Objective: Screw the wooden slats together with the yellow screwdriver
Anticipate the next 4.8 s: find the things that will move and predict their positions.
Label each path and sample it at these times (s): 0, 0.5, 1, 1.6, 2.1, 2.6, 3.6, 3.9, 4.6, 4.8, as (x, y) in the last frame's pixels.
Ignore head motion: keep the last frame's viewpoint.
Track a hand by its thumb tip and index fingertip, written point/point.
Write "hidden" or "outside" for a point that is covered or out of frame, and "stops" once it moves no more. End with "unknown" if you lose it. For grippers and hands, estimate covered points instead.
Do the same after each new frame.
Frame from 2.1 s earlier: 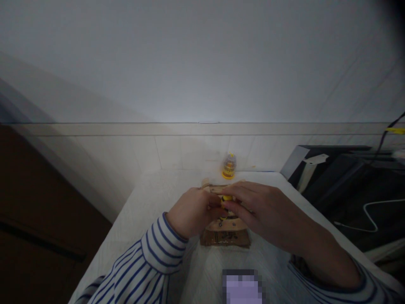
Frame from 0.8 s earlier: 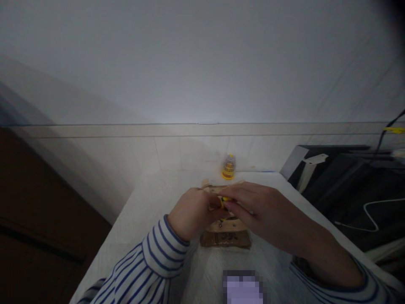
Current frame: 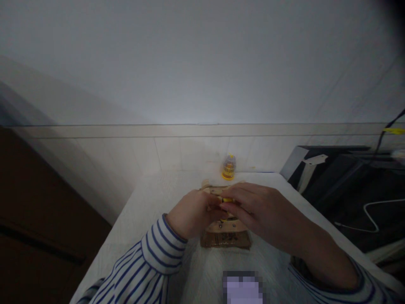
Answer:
right hand: (225, 205)/(219, 200) (226, 204)/(220, 198) (228, 205)/(217, 192) (228, 205)/(219, 197) (226, 206)/(221, 199) (225, 208)/(217, 193) (226, 206)/(221, 204) (225, 207)/(222, 204) (228, 207)/(216, 189) (232, 205)/(213, 192)

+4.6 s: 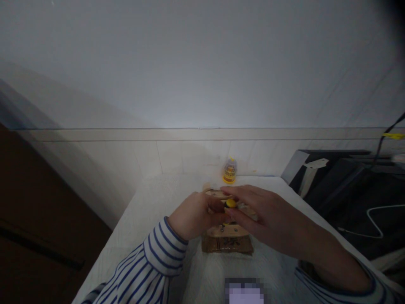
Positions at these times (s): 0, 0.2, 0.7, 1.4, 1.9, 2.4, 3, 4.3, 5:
right hand: (230, 211)/(218, 193) (234, 210)/(215, 196) (231, 207)/(213, 197) (227, 209)/(222, 205) (227, 209)/(223, 204) (229, 209)/(218, 196) (228, 212)/(223, 205) (227, 211)/(223, 203) (229, 208)/(219, 204)

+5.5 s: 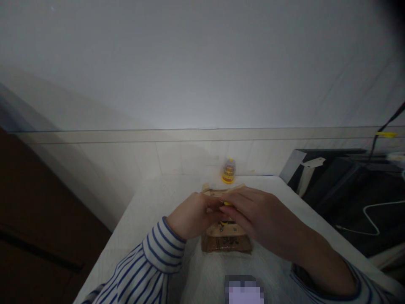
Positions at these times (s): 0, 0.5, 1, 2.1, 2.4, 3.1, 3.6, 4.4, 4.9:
left hand: (229, 216)/(236, 215) (230, 215)/(235, 217) (229, 218)/(237, 215) (229, 218)/(228, 219) (228, 217)/(230, 219) (227, 217)/(232, 219) (228, 216)/(229, 217) (227, 216)/(226, 221) (227, 214)/(231, 217)
right hand: (226, 209)/(223, 208) (223, 210)/(222, 206) (223, 210)/(222, 206) (230, 209)/(214, 200) (229, 209)/(214, 202) (227, 209)/(221, 204) (226, 209)/(218, 203) (228, 210)/(213, 198) (227, 209)/(219, 203)

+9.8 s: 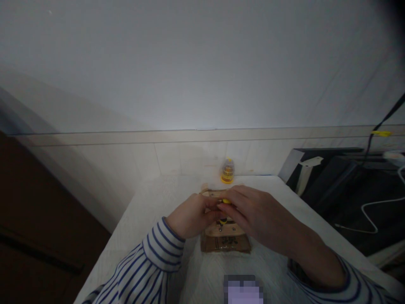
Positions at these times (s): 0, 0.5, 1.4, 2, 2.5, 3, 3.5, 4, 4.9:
left hand: (228, 214)/(232, 217) (227, 216)/(229, 216) (226, 214)/(226, 217) (227, 213)/(233, 218) (227, 213)/(230, 215) (228, 215)/(233, 213) (225, 215)/(224, 221) (224, 216)/(228, 218) (225, 216)/(234, 218)

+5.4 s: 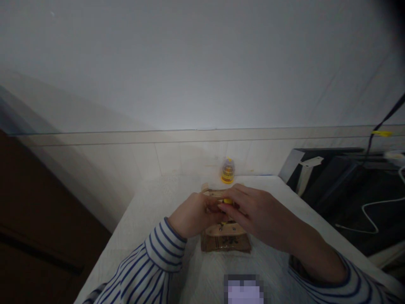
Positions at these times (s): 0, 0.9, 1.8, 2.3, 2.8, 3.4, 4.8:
left hand: (228, 217)/(234, 214) (225, 216)/(229, 217) (227, 217)/(234, 218) (227, 214)/(231, 215) (225, 214)/(227, 218) (226, 214)/(231, 218) (227, 213)/(229, 215)

